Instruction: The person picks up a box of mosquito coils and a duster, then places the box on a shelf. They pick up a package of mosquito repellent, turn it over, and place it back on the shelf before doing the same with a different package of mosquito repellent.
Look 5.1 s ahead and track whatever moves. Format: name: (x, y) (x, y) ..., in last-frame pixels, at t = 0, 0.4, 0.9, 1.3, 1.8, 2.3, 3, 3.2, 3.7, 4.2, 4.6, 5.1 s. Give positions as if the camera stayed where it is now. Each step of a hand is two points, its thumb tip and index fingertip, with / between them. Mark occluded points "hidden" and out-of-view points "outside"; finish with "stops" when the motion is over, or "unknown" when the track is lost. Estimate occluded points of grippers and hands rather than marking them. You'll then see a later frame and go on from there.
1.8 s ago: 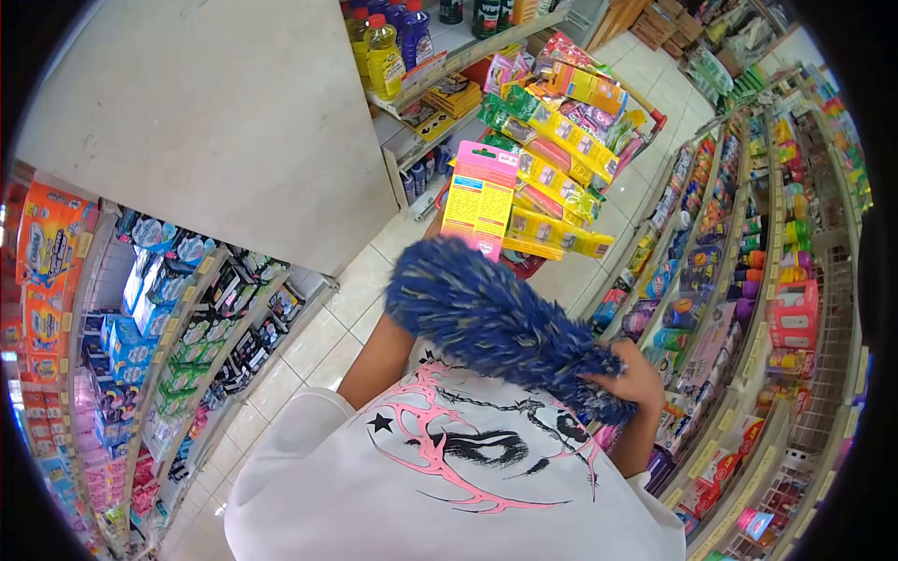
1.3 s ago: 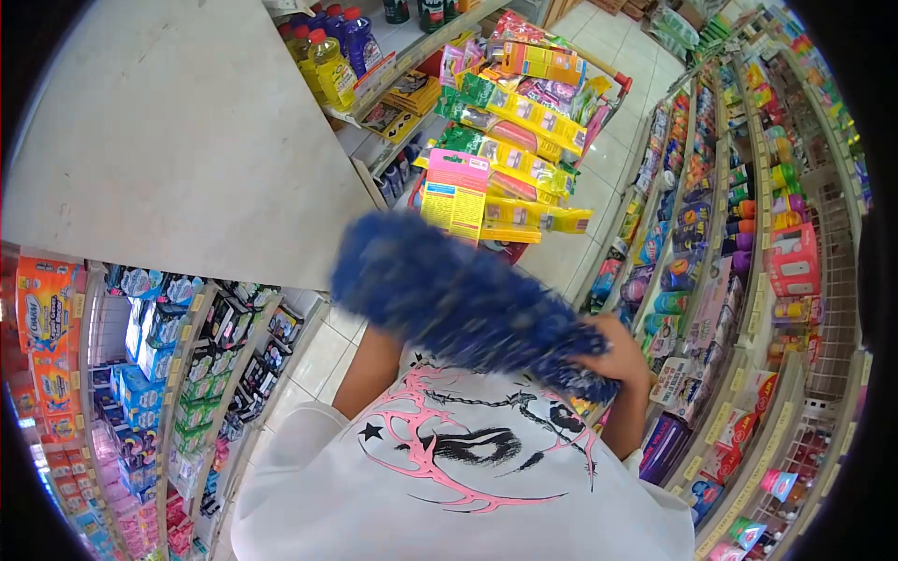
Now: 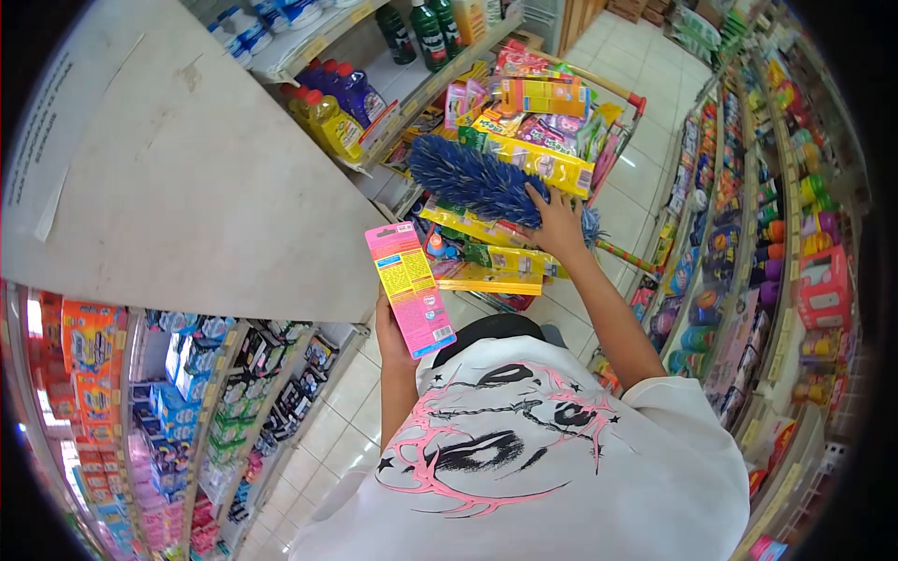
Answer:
pink One Push Vape repellent package: (410, 289) (447, 261) (625, 338) (676, 381) (773, 361) (804, 341) (817, 343) (819, 343) (824, 338) stops
left hand: (387, 289)/(407, 273) (430, 265)/(427, 242) (621, 353)/(640, 326) (649, 401)/(684, 372) (727, 366)/(752, 326) (777, 349)/(798, 313) (799, 320)/(810, 316) (803, 328)/(814, 325) (802, 340)/(813, 339) (801, 342)/(814, 336) (803, 287)/(797, 283) (662, 274)/(669, 266)
right hand: (524, 227)/(531, 185) (506, 255)/(516, 226) (627, 359)/(627, 336) (674, 395)/(669, 381) (794, 376)/(788, 365) (818, 355)/(820, 352) (819, 336)/(824, 349) (819, 338)/(827, 349) (819, 368)/(825, 370) (821, 356)/(826, 360) (824, 295)/(822, 294) (636, 247)/(638, 224)

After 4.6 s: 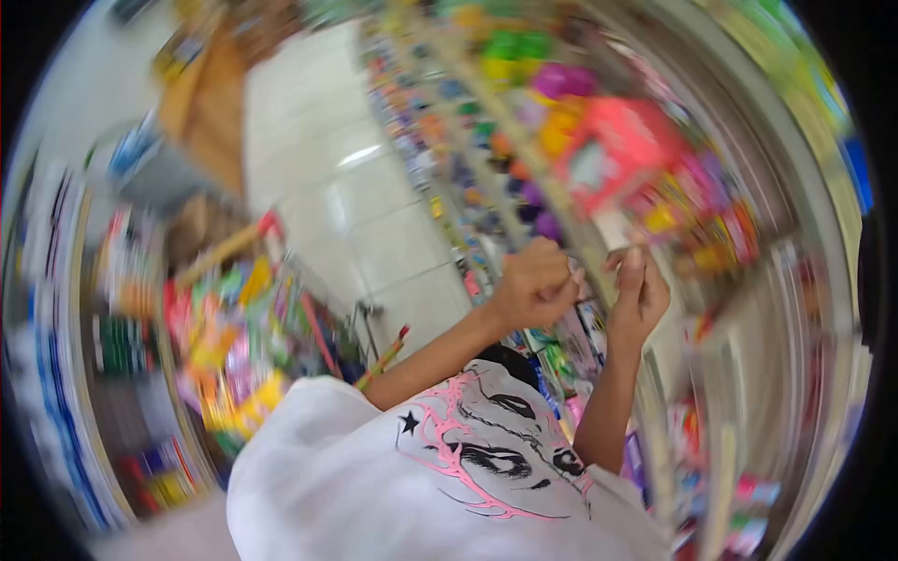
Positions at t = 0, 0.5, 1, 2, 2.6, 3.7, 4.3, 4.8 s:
blue fluffy duster: (379, 362) (379, 362) (264, 488) (414, 118) (408, 174) (401, 438) (411, 516) outside
orange One Push Vape repellent package: (211, 350) (211, 350) (211, 350) (211, 345) (216, 358) (372, 488) (382, 530) (300, 511)
left hand: (577, 275)/(564, 277) (401, 449)/(399, 439) (333, 500)/(324, 495) (216, 355)/(197, 348) (225, 375)/(211, 365) (338, 504)/(356, 476) (335, 530)/(359, 496) (293, 542)/(304, 533)
right hand: (624, 254)/(619, 249) (369, 431)/(350, 412) (329, 442)/(307, 421) (465, 311)/(478, 283) (443, 326)/(433, 308) (506, 478)/(508, 448) (512, 521)/(499, 502) outside

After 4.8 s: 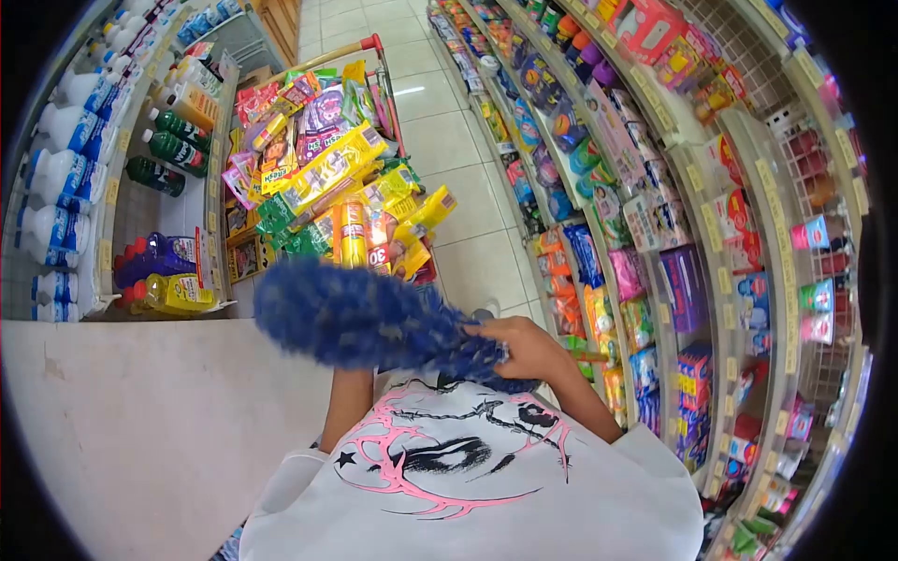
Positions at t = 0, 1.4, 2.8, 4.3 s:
blue fluffy duster: (386, 325) (373, 235) (449, 259) (421, 169)
orange One Push Vape repellent package: (361, 238) (361, 282) (335, 293) (381, 295)
left hand: (339, 275)/(364, 253) (327, 267)/(337, 246) (353, 269)/(381, 258) (371, 320)/(395, 320)
right hand: (499, 360)/(471, 321) (431, 350)/(448, 297) (490, 350)/(505, 324) (433, 338)/(455, 300)

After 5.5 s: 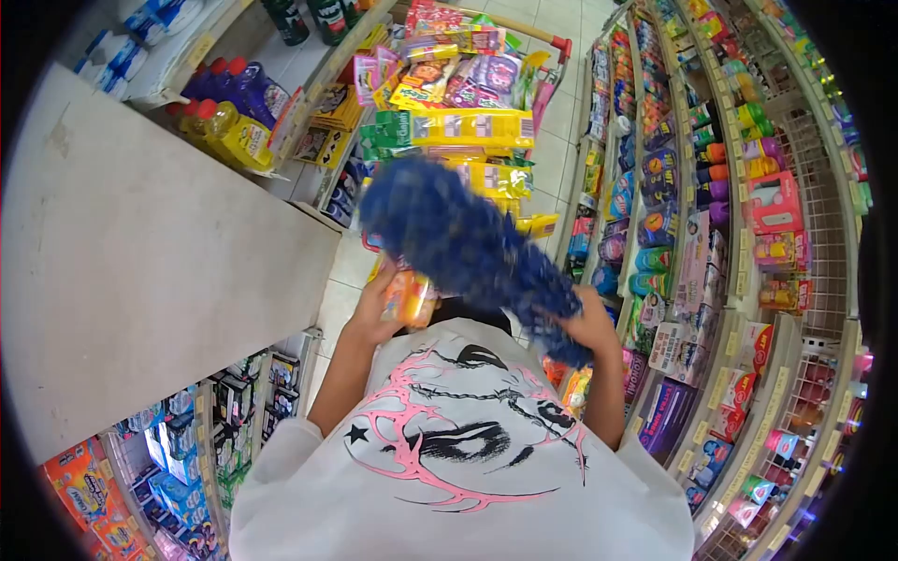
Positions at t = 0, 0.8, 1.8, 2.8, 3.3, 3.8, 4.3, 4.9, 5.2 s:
blue fluffy duster: (470, 252) (439, 174) (447, 182) stops
orange One Push Vape repellent package: (408, 295) (427, 297) (512, 262) (635, 339) (658, 323) (695, 270) (716, 236) (746, 238) (764, 243)
left hand: (393, 267)/(429, 263) (383, 319)/(406, 285) (502, 249)/(501, 258) (625, 334)/(619, 342) (648, 316)/(643, 325) (687, 260)/(681, 270) (707, 219)/(703, 229) (730, 216)/(729, 220) (746, 219)/(744, 223)
right hand: (548, 318)/(554, 295) (494, 200)/(484, 167) (532, 274)/(517, 265) (640, 358)/(630, 349) (657, 345)/(646, 340) (695, 292)/(686, 289) (714, 253)/(709, 250) (742, 250)/(739, 249) (760, 254)/(760, 253)

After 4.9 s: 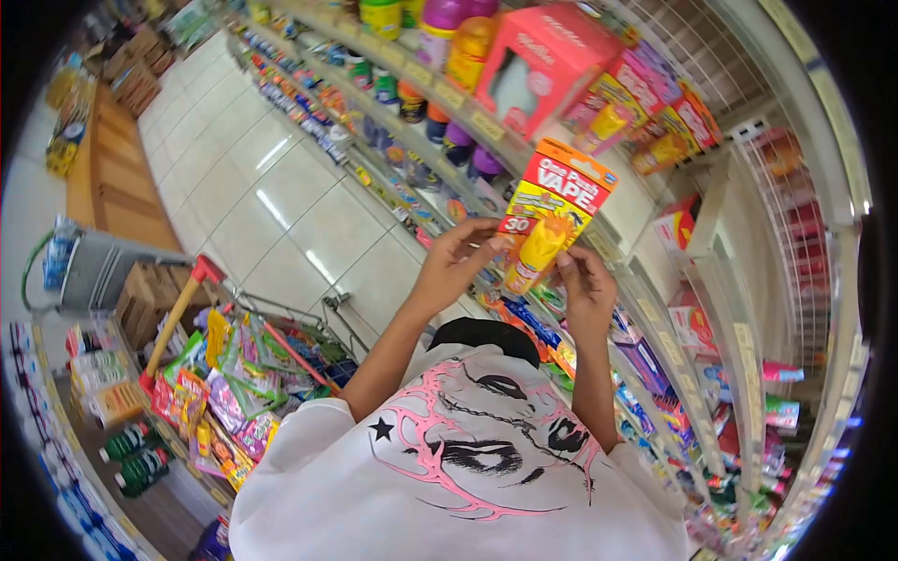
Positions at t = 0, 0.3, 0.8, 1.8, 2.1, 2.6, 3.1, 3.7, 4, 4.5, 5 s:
blue fluffy duster: (321, 482) (321, 482) (321, 482) (321, 482) (321, 482) (321, 482) (321, 482) (321, 482) (321, 482) (321, 482) (321, 520)
orange One Push Vape repellent package: (551, 217) (588, 186) (665, 143) (671, 152) (668, 151) (671, 146) (672, 147) (661, 151) stops
left hand: (499, 239)/(505, 231) (524, 209)/(527, 204) (540, 195)/(543, 183) (625, 204)/(637, 193) (632, 208)/(651, 192) (635, 208)/(656, 182) (635, 207)/(662, 177) (615, 247)/(608, 235) (475, 335)/(467, 342) (481, 492)/(476, 481) (433, 529)/(426, 520)
right hand: (560, 258)/(555, 252) (591, 237)/(590, 225) (654, 189)/(655, 178) (659, 184)/(669, 183) (661, 185)/(664, 181) (663, 180)/(667, 177) (664, 178)/(665, 175) (642, 215)/(648, 205) (476, 289)/(476, 278) (386, 423)/(361, 414) (415, 427)/(400, 426)

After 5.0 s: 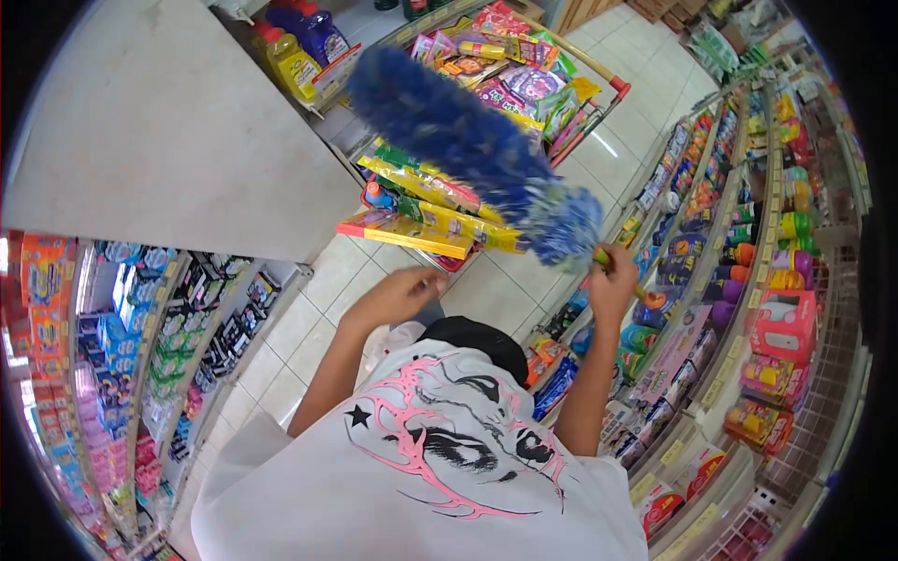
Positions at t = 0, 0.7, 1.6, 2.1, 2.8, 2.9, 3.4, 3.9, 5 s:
blue fluffy duster: (470, 147) (628, 217) (576, 381) (426, 387) (393, 446) (346, 402) (415, 495) (420, 518) (412, 415)
purple One Push Vape repellent package: (494, 49) (511, 47) (512, 224) (526, 348) (378, 386) (438, 418) (407, 406) (406, 439) (465, 453)
left hand: (441, 287)/(441, 279) (486, 42)/(485, 27) (486, 205)/(518, 229) (426, 330)/(459, 352) (410, 406)/(411, 439) (409, 409)/(404, 443) (394, 404)/(404, 435) (394, 438)/(398, 468) (401, 411)/(414, 432)
right hand: (595, 261)/(599, 248) (540, 349)/(563, 346) (483, 428)/(510, 441) (351, 482)/(375, 497) (301, 504)/(315, 517) (283, 488)/(302, 497) (332, 508)/(346, 524) (355, 518)/(367, 534) (328, 464)/(355, 481)

